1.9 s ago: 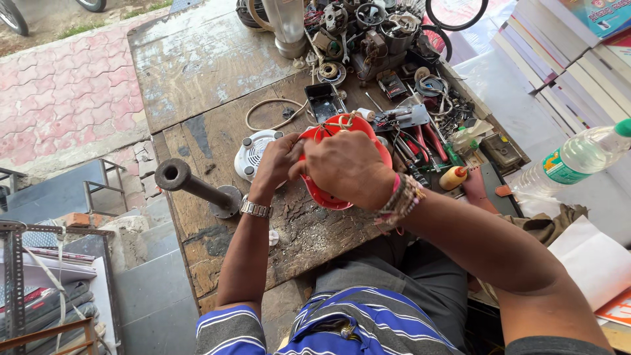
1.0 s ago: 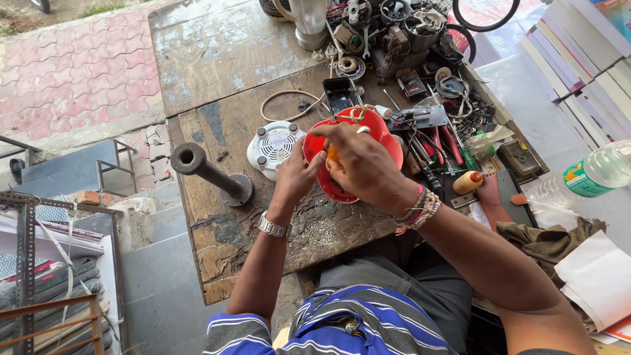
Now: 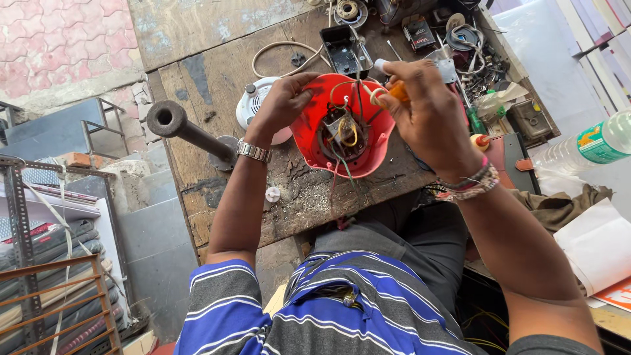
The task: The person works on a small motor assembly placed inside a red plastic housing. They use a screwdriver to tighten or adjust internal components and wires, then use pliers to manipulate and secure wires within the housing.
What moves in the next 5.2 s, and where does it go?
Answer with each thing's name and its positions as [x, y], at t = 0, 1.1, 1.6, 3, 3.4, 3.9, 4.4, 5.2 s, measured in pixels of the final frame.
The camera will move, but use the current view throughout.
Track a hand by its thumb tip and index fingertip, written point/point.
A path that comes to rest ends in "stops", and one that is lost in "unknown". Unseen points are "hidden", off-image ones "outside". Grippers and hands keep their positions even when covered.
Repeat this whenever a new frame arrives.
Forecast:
orange-handled screwdriver: [394, 94] [399, 118] hidden [387, 110] [388, 108] [393, 105] stops
small motor assembly with wires: [343, 133] [343, 135] [343, 136] [347, 140] [348, 140] [348, 139] [348, 139] [357, 142]
left hand: [322, 88]/[327, 74] [327, 90]/[332, 73] [328, 88]/[332, 72] [352, 85]/[364, 73] [352, 85]/[365, 72] [355, 84]/[367, 71] [356, 83]/[369, 70] [356, 85]/[368, 78]
right hand: [378, 97]/[387, 64] [384, 126]/[390, 95] [378, 141]/[405, 125] [381, 115]/[378, 93] [381, 112]/[380, 91] [383, 113]/[382, 91] [378, 109]/[381, 84] [356, 124]/[365, 85]

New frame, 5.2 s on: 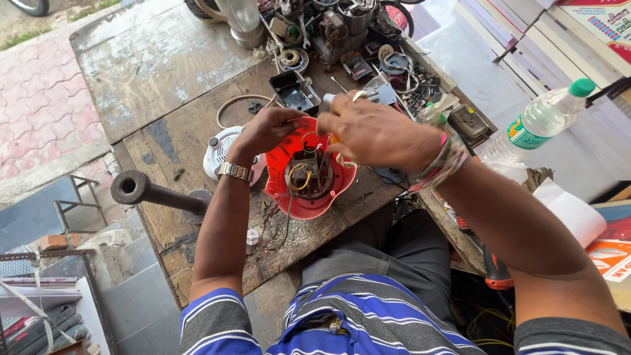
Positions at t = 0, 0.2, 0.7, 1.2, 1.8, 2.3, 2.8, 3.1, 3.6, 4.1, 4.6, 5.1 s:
red plastic housing: [310, 168] [311, 167] [307, 164] [316, 178] [298, 104] [290, 143] [311, 120] [340, 110] [300, 143] [315, 151] [317, 158] [322, 162]
orange-handled screwdriver: [331, 141] [331, 148] [347, 139] [436, 157] [430, 161] [415, 170] [413, 175] [419, 173] [376, 179] hidden hidden hidden
left hand: [305, 123]/[315, 115] [307, 121]/[315, 114] [296, 112]/[303, 102] [299, 127]/[308, 113] [252, 71]/[265, 54] [254, 106]/[264, 85] [253, 89]/[267, 69] [278, 85]/[287, 63] [249, 104]/[263, 72] [259, 121]/[272, 85] [269, 124]/[284, 87] [273, 124]/[291, 88]
right hand: [302, 160]/[303, 125] [330, 141]/[353, 135] [348, 145]/[356, 136] [477, 157]/[481, 156] [480, 181]/[474, 181] [463, 185]/[460, 185] [455, 186]/[451, 186] [457, 185]/[454, 184] [401, 183]/[397, 179] [362, 148]/[362, 140] [330, 110]/[328, 99] [346, 105]/[338, 104]

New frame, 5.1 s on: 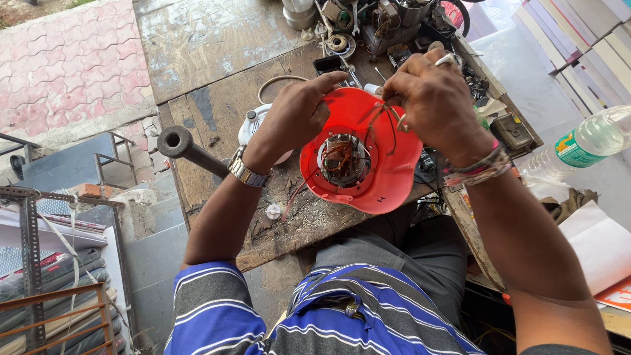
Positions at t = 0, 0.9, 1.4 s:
right hand: [395, 96]/[387, 95] [471, 91]/[494, 76] [410, 200]/[414, 190]

